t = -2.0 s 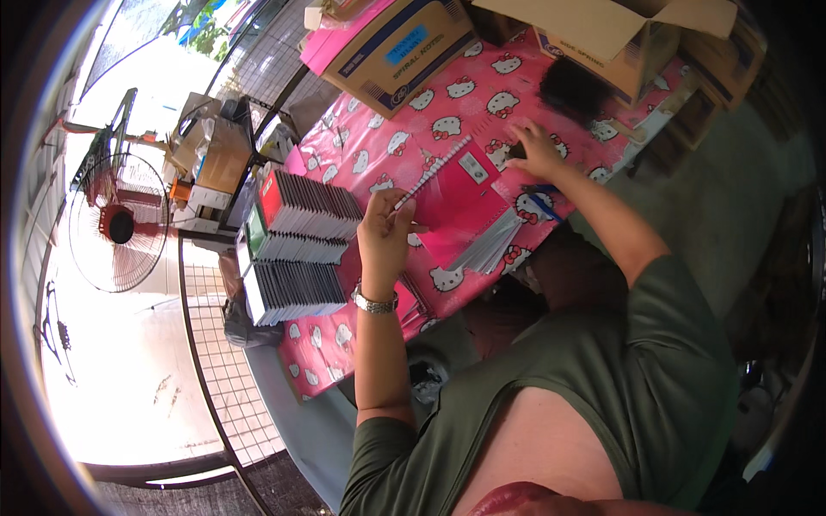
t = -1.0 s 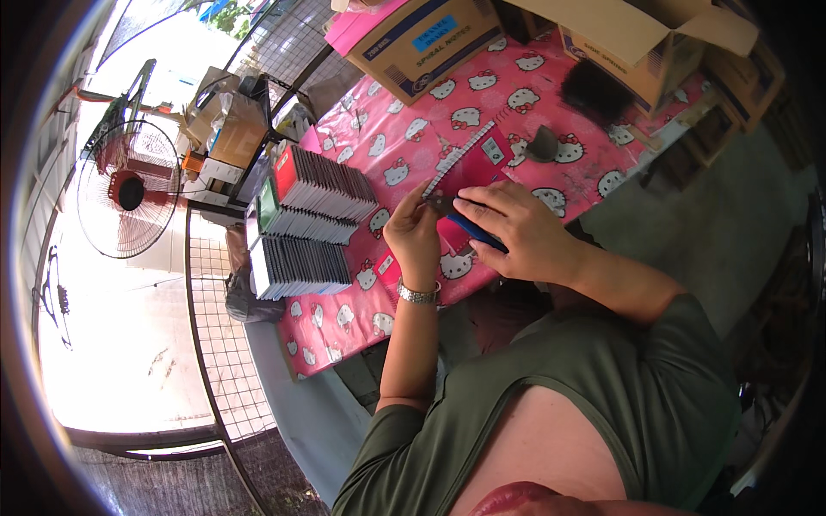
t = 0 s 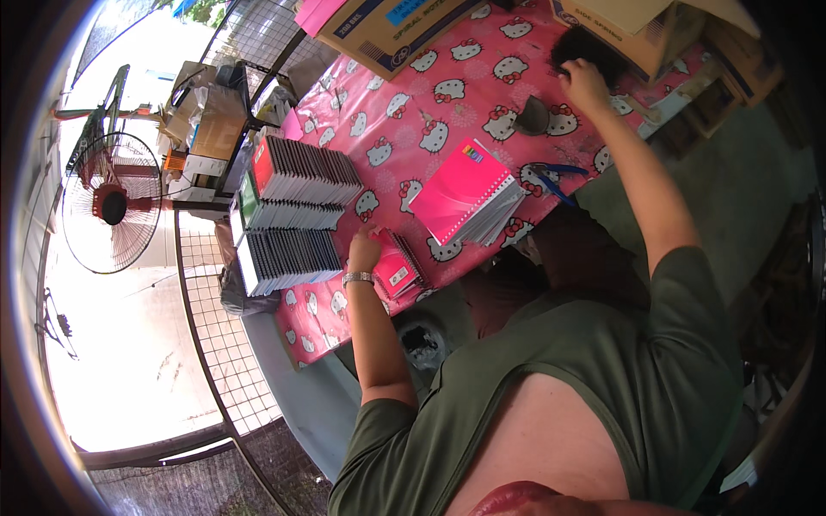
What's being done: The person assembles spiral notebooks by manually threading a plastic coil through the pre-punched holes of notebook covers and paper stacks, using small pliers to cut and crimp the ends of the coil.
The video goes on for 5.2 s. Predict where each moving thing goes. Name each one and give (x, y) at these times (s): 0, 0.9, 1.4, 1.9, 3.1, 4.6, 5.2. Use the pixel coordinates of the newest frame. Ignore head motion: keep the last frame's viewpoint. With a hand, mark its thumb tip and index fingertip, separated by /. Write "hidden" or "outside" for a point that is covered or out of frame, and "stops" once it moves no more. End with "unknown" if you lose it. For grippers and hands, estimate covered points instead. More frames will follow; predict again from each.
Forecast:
dark green rubber pad: (533, 116) (533, 116) (533, 116) (533, 116) (543, 122) (435, 153) (531, 127)
pink notebook: (394, 266) (383, 273) (368, 283) stops
pink notebook: (460, 191) (475, 173) (451, 178) (450, 185) (467, 181) (453, 186) (441, 170)
black spiral coil: hidden (559, 63) (523, 118) (493, 163) (517, 166) (473, 163) (426, 148)
left hand: (368, 239)/(373, 226) (480, 204)/(473, 186) (433, 174)/(435, 152) (440, 183)/(442, 159) (450, 178)/(449, 163) (424, 187)/(411, 169) (404, 178)/(401, 169)
right hand: (560, 87)/(560, 73) (544, 62)/(537, 54) (517, 124)/(499, 110) (496, 154)/(469, 152) (494, 108)/(492, 93) (457, 155)/(431, 143) (548, 179)/(548, 146)

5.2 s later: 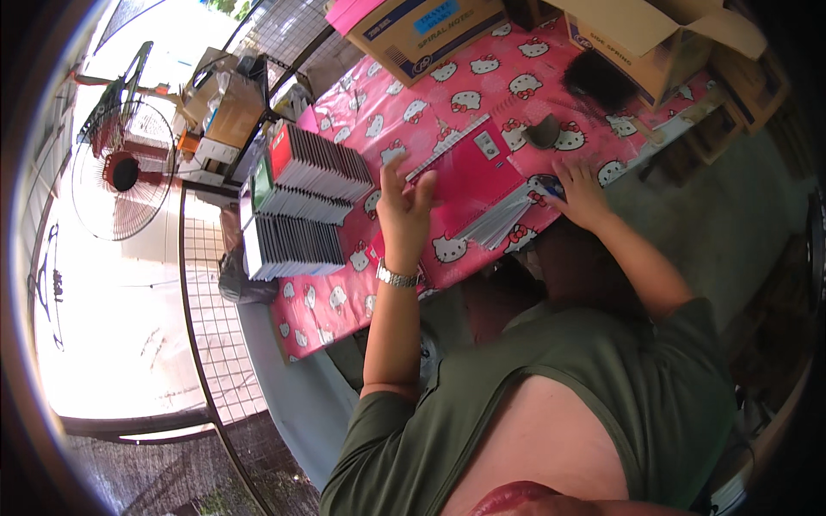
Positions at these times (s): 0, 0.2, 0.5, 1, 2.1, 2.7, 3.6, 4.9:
blue-handled pliers: (552, 188) (566, 180) (502, 196) (463, 211) (467, 221) (462, 229) (524, 164) (552, 186)
pink notebook: (461, 163) (464, 161) (464, 160) (470, 157) (476, 166) (474, 166) (371, 219) (415, 264)
pink notebook: (472, 206) (472, 206) (472, 206) (472, 206) (472, 206) (472, 206) (472, 206) (480, 172)
black spiral coil: (447, 144) (451, 139) (454, 142) (455, 147) (466, 156) (462, 155) (349, 222) hidden
left hand: (423, 170)/(420, 162) (431, 170)/(421, 160) (431, 175)/(422, 164) (428, 184)/(429, 187) (428, 194)/(423, 182) (424, 196)/(422, 185) (367, 247)/(363, 248) (485, 210)/(480, 189)
right hand: (554, 191)/(557, 159) (566, 193)/(570, 162) (507, 214)/(501, 165) (472, 229)/(458, 184) (475, 240)/(465, 190) (474, 244)/(464, 196) (520, 177)/(511, 156) (550, 156)/(550, 139)

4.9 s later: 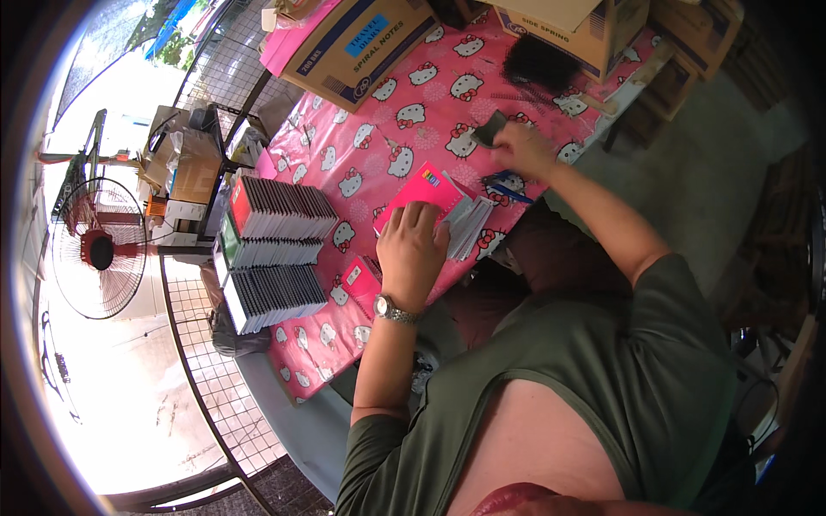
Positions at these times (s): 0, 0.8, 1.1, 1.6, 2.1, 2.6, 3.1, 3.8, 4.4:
dark green rubber pad: (489, 129) (496, 127) (496, 127) (496, 127) (496, 127) (433, 132) (410, 176) (390, 176) (490, 128)
pink notebook: (423, 196) (423, 198) (417, 201) (416, 201) (416, 207) (407, 206) (414, 206) (414, 204) (391, 185)
black spiral coil: hidden (507, 69) (456, 164) (451, 181) (464, 178) (475, 174) (461, 178) (427, 188) (379, 174)
left hand: (444, 227)/(433, 208) (429, 219)/(429, 200) (408, 197)/(402, 178) (413, 196)/(406, 184) (424, 205)/(412, 188) (408, 206)/(391, 193) (388, 213)/(376, 199) (389, 212)/(377, 196) (366, 211)/(362, 202)
right hand: (503, 153)/(501, 135) (504, 68)/(502, 64) (463, 161)/(442, 148) (450, 177)/(427, 175) (437, 190)/(423, 169) (441, 149)/(420, 142) (429, 174)/(396, 177) (405, 189)/(386, 188) (501, 176)/(503, 138)

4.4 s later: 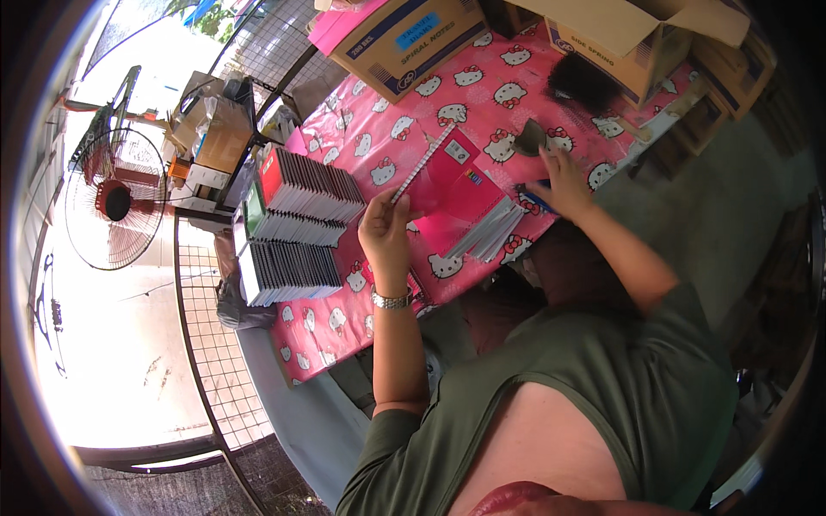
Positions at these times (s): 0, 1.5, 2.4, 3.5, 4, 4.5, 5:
blue-handled pliers: (537, 197) (539, 197) (561, 195) stops
pink notebook: (436, 174) (393, 285) (378, 259) stops
pink notebook: (460, 214) (460, 214) (479, 189) (473, 213) (469, 192) (474, 188) (476, 190)
black spiral coil: hidden hidden (544, 95) (508, 189) (491, 170) (500, 178) (502, 173)
left hand: (405, 197)/(402, 187) (380, 251)/(376, 243) (481, 219)/(475, 204) (464, 204)/(459, 189) (449, 187)/(453, 173) (467, 177)/(460, 166) (469, 175)/(461, 166)
right hand: (535, 187)/(542, 150) (542, 185)/(540, 164) (535, 94)/(528, 84) (504, 202)/(491, 182) (487, 170)/(473, 157) (489, 173)/(475, 162) (498, 166)/(480, 158)

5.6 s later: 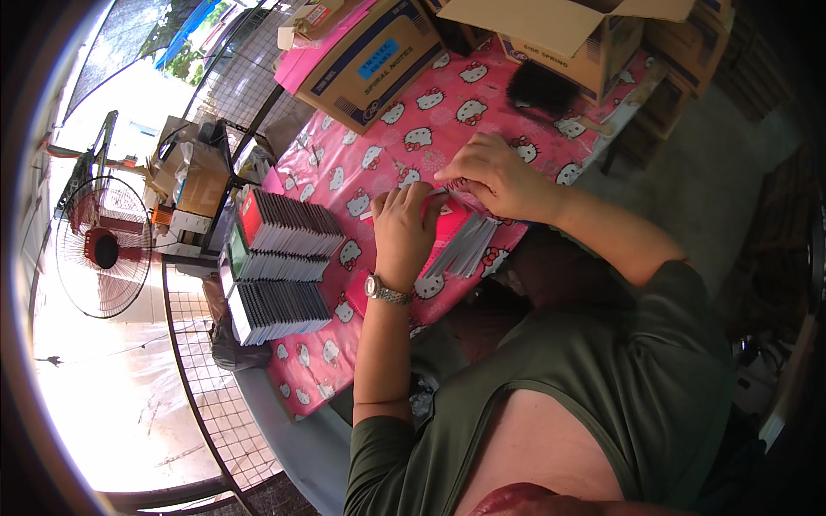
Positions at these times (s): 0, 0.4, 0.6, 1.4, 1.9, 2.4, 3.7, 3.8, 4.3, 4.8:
blue-handled pliers: (511, 202) (511, 202) (511, 202) (511, 202) (511, 202) (511, 202) (438, 227) (482, 179) (513, 213) (513, 213)
dark green rubber pad: (498, 144) (498, 144) (498, 144) (449, 182) (427, 173) (420, 180) (503, 152) stops
pink notebook: (436, 213) (436, 214) (443, 213) (433, 216) (427, 211) (427, 212) (383, 207) (347, 248) (369, 301) (359, 292)
pink notebook: (428, 237) (428, 237) (428, 237) (428, 237) (428, 237) (428, 237) (428, 237) (428, 237) (428, 237) (433, 212)
black spiral coil: (465, 192) (466, 197) (469, 197) (482, 199) (463, 199) (437, 195) (383, 200) (332, 247) hidden hidden
left hand: (441, 199)/(429, 194) (441, 204)/(431, 192) (441, 209)/(438, 192) (431, 214)/(418, 198) (402, 221)/(392, 205) (404, 217)/(393, 203) (369, 249)/(358, 238) (346, 282)/(342, 278) (374, 304)/(361, 301) (450, 242)/(448, 225)
right hand: (461, 181)/(439, 175) (460, 191)/(444, 176) (463, 200)/(450, 175) (472, 179)/(442, 173) (454, 169)/(420, 168) (441, 180)/(418, 181) (452, 230)/(434, 207) (478, 200)/(469, 173) (532, 124)/(535, 114) (522, 87)/(518, 79)

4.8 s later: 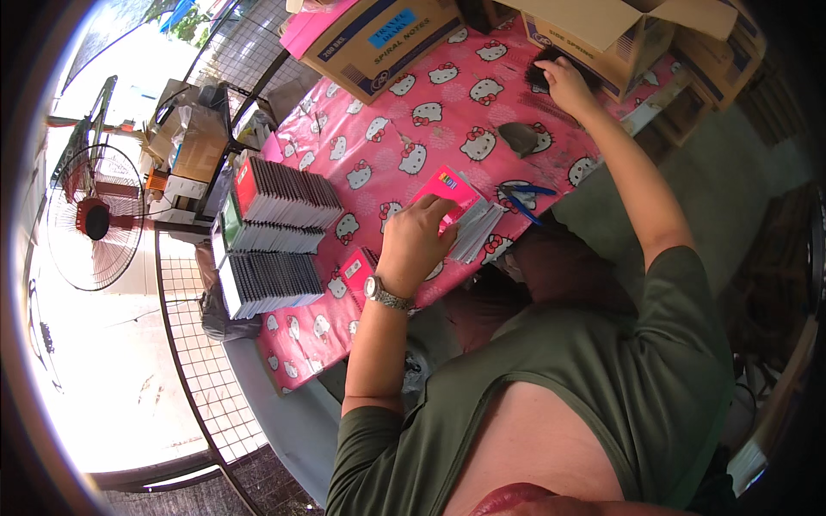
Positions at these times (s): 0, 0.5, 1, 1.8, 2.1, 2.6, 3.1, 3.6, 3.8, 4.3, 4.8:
pink notebook: (441, 199) (448, 216) (448, 217) (447, 213) (442, 202) (446, 204) (445, 214) (438, 208) (437, 204) (440, 212) (430, 199)
black spiral coil: (545, 75) (484, 195) (475, 177) (477, 163) (454, 169) (490, 146) (477, 181) (496, 177) (494, 177) (484, 169) (493, 149)
left hand: (454, 228)/(454, 210) (442, 217)/(447, 196) (451, 228)/(438, 200) (441, 222)/(437, 184) (449, 226)/(440, 183) (445, 232)/(448, 209) (434, 215)/(439, 198) (448, 217)/(437, 206) (443, 217)/(430, 207) (435, 208)/(429, 188) (419, 188)/(415, 168)
right hand: (542, 72)/(539, 64) (493, 211)/(480, 191) (482, 200)/(474, 188) (471, 190)/(465, 176) (462, 181)/(450, 174) (493, 168)/(483, 167) (490, 204)/(479, 196) (490, 193)/(466, 175) (482, 193)/(462, 170) (472, 181)/(466, 165) (485, 166)/(473, 148)

